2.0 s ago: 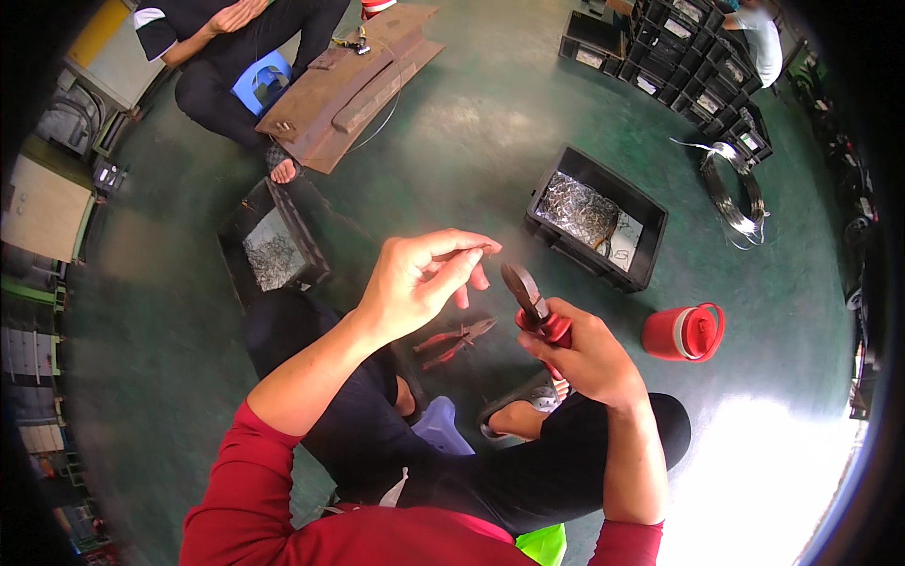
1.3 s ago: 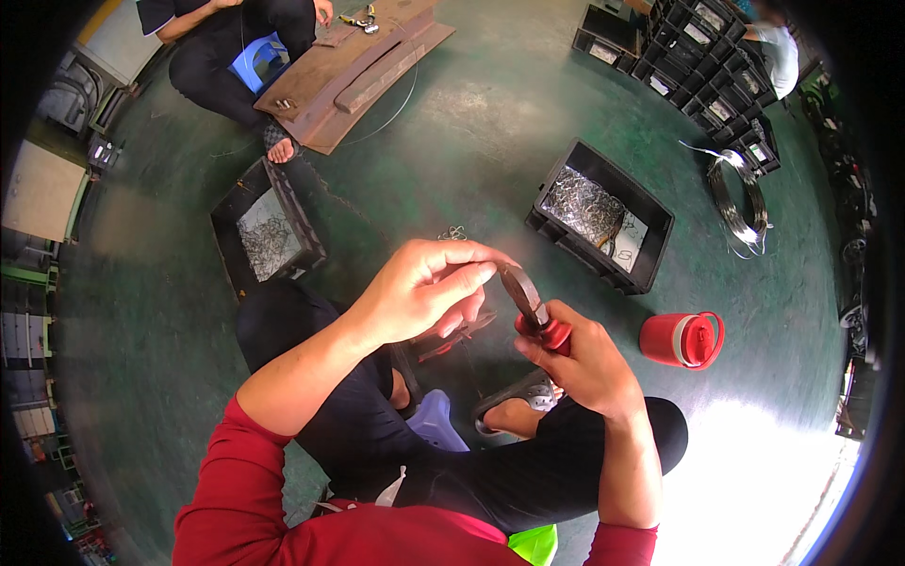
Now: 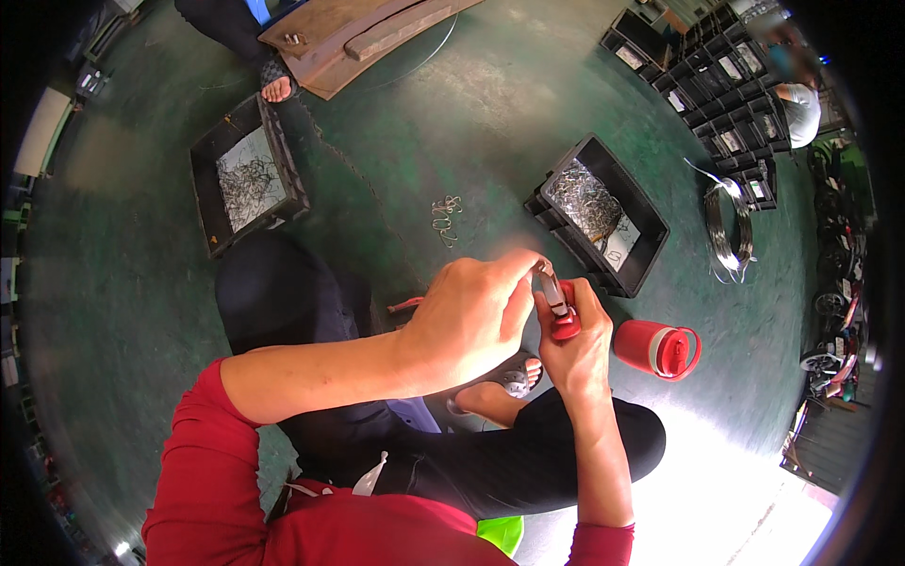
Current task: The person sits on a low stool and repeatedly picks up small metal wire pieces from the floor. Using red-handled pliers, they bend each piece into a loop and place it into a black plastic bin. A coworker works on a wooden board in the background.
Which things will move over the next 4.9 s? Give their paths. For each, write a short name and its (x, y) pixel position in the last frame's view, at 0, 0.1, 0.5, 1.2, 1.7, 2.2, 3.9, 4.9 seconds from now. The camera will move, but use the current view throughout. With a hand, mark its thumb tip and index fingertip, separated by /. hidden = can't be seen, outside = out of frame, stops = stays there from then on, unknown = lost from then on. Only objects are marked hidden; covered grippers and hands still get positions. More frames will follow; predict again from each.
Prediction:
red-handled pliers: (560, 308) (559, 306) (556, 316) (550, 326) (556, 319) (546, 324) (555, 316) (558, 367)
small metal wire piece: (539, 265) (537, 263) (523, 208) (522, 245) (533, 258) (531, 258) (528, 268) (632, 197)
left hand: (518, 281)/(538, 267) (518, 278)/(537, 264) (522, 217)/(536, 222) (518, 206)/(545, 205) (519, 267)/(543, 264) (518, 265)/(544, 264) (520, 277)/(541, 274) (618, 213)/(606, 183)
right hand: (539, 309)/(556, 294) (539, 305)/(557, 289) (533, 326)/(524, 314) (523, 338)/(518, 342) (531, 328)/(544, 321) (520, 338)/(525, 329) (530, 313)/(551, 301) (562, 382)/(576, 369)

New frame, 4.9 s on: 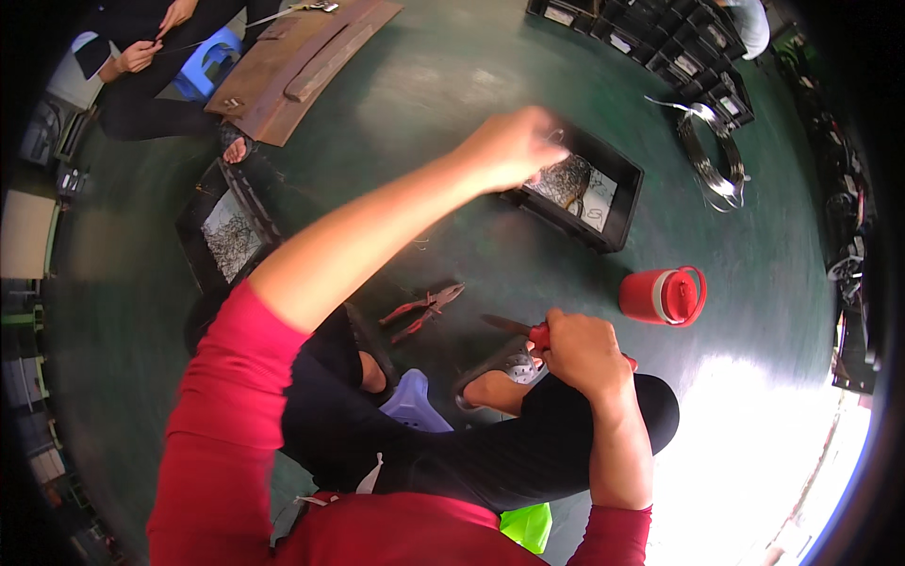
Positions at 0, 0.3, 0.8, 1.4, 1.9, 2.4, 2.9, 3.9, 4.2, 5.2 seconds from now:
red-handled pliers: (539, 335) (547, 354) (534, 343) (581, 285) (573, 265) (521, 283) (498, 287) (508, 291) (508, 292) (512, 279)
small metal wire piece: hidden hidden hidden hidden (464, 172) (438, 203) (448, 216) (458, 230) (461, 236) (468, 226)
left hand: (548, 159)/(532, 135) (455, 178)/(451, 175) (421, 243)/(420, 237) (421, 240)/(419, 236) (455, 174)/(456, 175) (429, 193)/(445, 204) (433, 213)/(459, 217) (440, 232)/(466, 235) (440, 240)/(463, 239) (448, 239)/(460, 241)
right hand: (547, 350)/(559, 333) (567, 360)/(567, 343) (556, 344)/(552, 332) (581, 301)/(598, 288) (553, 288)/(568, 276) (504, 319)/(509, 293) (481, 318)/(484, 299) (484, 306)/(500, 304) (481, 305)/(499, 301) (495, 284)/(514, 267)

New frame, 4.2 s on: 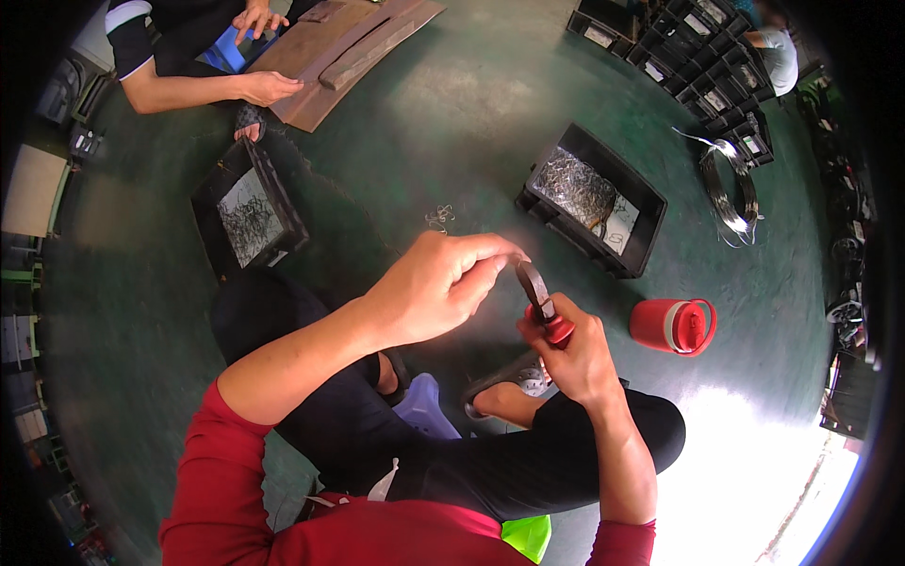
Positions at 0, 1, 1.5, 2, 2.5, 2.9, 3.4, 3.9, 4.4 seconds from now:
red-handled pliers: (547, 316) (550, 303) (530, 331) (544, 323) (553, 308) (546, 314) (548, 314) (548, 307) (545, 304)
small metal wire piece: (513, 258) (517, 247) (513, 204) (521, 232) (518, 248) stops
left hand: (499, 260)/(518, 261) (503, 260)/(511, 262) (506, 213)/(526, 211) (512, 210)/(536, 206) (514, 260)/(524, 254) (505, 255)/(524, 257) (505, 258)/(519, 258) stops
right hand: (521, 326)/(537, 323) (533, 306)/(552, 291) (518, 344)/(489, 345) (517, 338)/(506, 339) (530, 321)/(542, 314) (525, 330)/(535, 321) (527, 327)/(539, 317) (530, 320)/(549, 307) (529, 307)/(550, 298)

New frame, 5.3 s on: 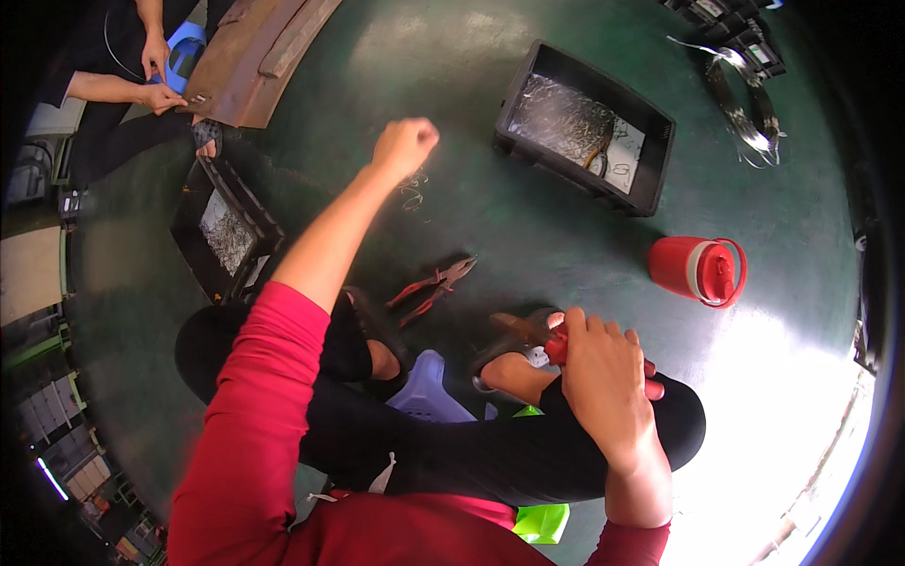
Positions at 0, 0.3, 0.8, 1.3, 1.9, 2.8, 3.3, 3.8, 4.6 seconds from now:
red-handled pliers: (560, 344) (544, 347) (604, 254) (640, 280) (554, 295) (519, 309) (529, 295) (526, 279) (472, 356)
small metal wire piece: hidden hidden (504, 162) (534, 224) (444, 226) (444, 244) (459, 247) (459, 229) (414, 205)
left hand: (437, 137)/(432, 136) (419, 225)/(419, 216) (492, 152)/(497, 160) (524, 205)/(552, 226) (421, 244)/(442, 229) (416, 269)/(455, 251) (413, 280)/(453, 259) (424, 268)/(455, 241) (406, 223)/(452, 199)
right hand: (577, 357)/(577, 327) (569, 356)/(562, 330) (561, 283)/(577, 260) (580, 275)/(607, 248) (514, 326)/(531, 298) (489, 335)/(508, 313) (499, 306)/(520, 288) (513, 272)/(531, 258) (447, 393)/(431, 376)

